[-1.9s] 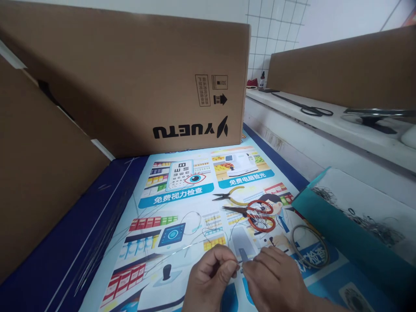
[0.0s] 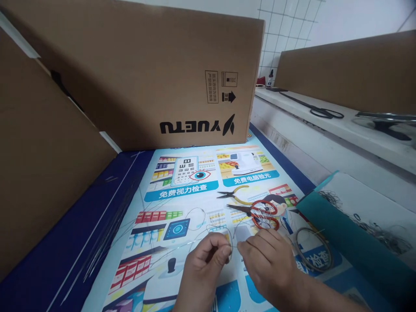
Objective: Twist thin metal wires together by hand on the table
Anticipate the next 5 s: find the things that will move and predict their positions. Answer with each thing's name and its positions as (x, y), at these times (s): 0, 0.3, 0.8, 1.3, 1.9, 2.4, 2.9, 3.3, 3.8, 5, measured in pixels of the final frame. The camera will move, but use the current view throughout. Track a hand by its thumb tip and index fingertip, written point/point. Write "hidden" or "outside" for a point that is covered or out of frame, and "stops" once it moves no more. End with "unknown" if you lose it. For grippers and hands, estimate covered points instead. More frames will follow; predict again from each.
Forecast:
thin silver metal wires: (234, 247) (235, 250) (236, 246) (235, 249) (237, 249) (235, 250) (237, 253) (237, 256) (235, 252) (236, 249)
left hand: (230, 244)/(228, 253) (231, 249)/(231, 256) (232, 248)/(230, 248) (231, 246)/(230, 255) (232, 252)/(234, 248) (228, 246)/(229, 261) (231, 253)/(234, 265) (230, 258)/(235, 266) (228, 255)/(231, 262) (232, 248)/(233, 252)
right hand: (246, 253)/(237, 250) (246, 252)/(239, 259) (248, 255)/(239, 249) (247, 252)/(241, 257) (252, 254)/(241, 251) (251, 263)/(239, 253) (249, 257)/(244, 263) (248, 253)/(241, 263) (250, 252)/(239, 255) (245, 251)/(243, 257)

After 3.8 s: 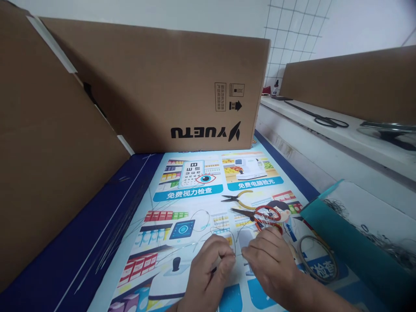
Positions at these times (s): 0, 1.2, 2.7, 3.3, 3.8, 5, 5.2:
left hand: (231, 255)/(234, 263) (235, 249)/(236, 254) (236, 249)/(234, 254) (236, 250)/(237, 256) (237, 252)/(237, 257) (237, 251)/(235, 263) (237, 251)/(235, 262)
right hand: (252, 255)/(242, 256) (248, 253)/(245, 260) (248, 251)/(244, 257) (249, 251)/(243, 258) (247, 250)/(241, 256) (248, 254)/(244, 265) (246, 252)/(240, 261)

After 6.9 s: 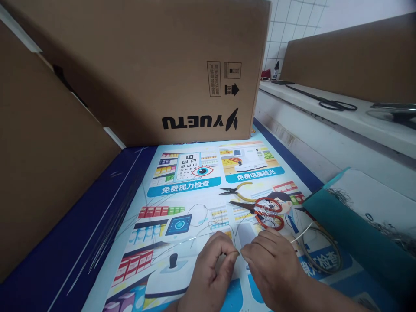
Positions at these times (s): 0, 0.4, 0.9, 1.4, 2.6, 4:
thin silver metal wires: (239, 251) (238, 251) (241, 262) (240, 266) (247, 257) (251, 268)
left hand: (235, 251)/(235, 265) (236, 255)/(237, 261) (237, 267)/(241, 273) (235, 271)/(235, 269) (239, 260)/(245, 260) (246, 271)/(247, 283)
right hand: (253, 255)/(245, 264) (246, 249)/(240, 257) (243, 258)/(240, 267) (249, 261)/(239, 264) (258, 255)/(253, 264) (261, 268)/(260, 280)

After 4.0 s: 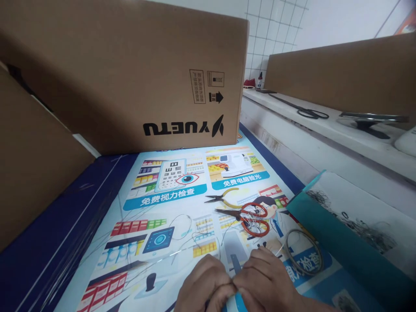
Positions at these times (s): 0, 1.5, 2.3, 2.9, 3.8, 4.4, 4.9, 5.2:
thin silver metal wires: (233, 281) (231, 281) (232, 280) (231, 273) (230, 272) (231, 275) (231, 271) (231, 269)
left hand: (227, 284)/(229, 298) (227, 280)/(224, 297) (228, 281)/(229, 294) (224, 276)/(227, 281) (219, 279)/(228, 282) (220, 283)/(229, 285) (224, 277)/(230, 275) (223, 275)/(229, 273)
right hand: (243, 279)/(243, 292) (243, 280)/(234, 281) (244, 275)/(238, 287) (247, 275)/(235, 277) (242, 274)/(234, 276) (249, 276)/(236, 280) (247, 273)/(236, 275) (247, 273)/(235, 273)

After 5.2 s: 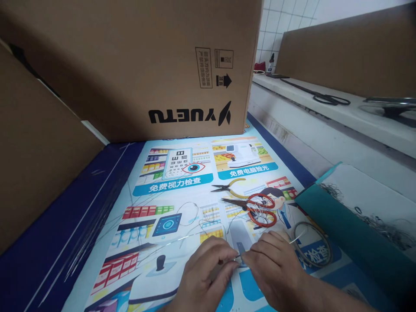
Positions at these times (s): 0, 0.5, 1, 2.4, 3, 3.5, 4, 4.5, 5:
thin silver metal wires: (239, 257) (238, 259) (240, 266) (237, 259) (239, 260) (238, 256) (237, 256) (235, 255) (234, 252)
left hand: (231, 261)/(237, 260) (229, 263)/(233, 269) (237, 268)/(236, 271) (237, 257)/(230, 270) (237, 260)/(236, 272) (235, 255)/(233, 268) (232, 259)/(237, 266) (230, 261)/(231, 273) (226, 254)/(226, 267)
right hand: (255, 262)/(244, 261) (255, 264)/(243, 266) (255, 264)/(244, 266) (244, 262)/(237, 261) (247, 263)/(240, 264) (244, 250)/(243, 259) (245, 256)/(240, 263) (241, 249)/(242, 261) (240, 247)/(239, 257)

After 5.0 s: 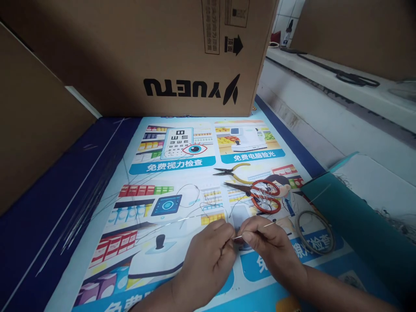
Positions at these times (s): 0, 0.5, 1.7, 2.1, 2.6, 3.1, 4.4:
thin silver metal wires: (238, 237) (237, 237) (243, 237) (244, 233) (241, 225) (240, 236) (232, 229)
left hand: (230, 239)/(229, 251) (228, 238)/(226, 250) (233, 243)/(240, 249) (236, 234)/(236, 242) (231, 229)/(236, 232) (238, 238)/(239, 249) (226, 220)/(232, 218)
right hand: (246, 234)/(244, 243) (247, 233)/(242, 243) (251, 234)/(251, 241) (258, 237)/(253, 238) (255, 222)/(252, 228) (246, 239)/(241, 241) (244, 244)/(239, 248)

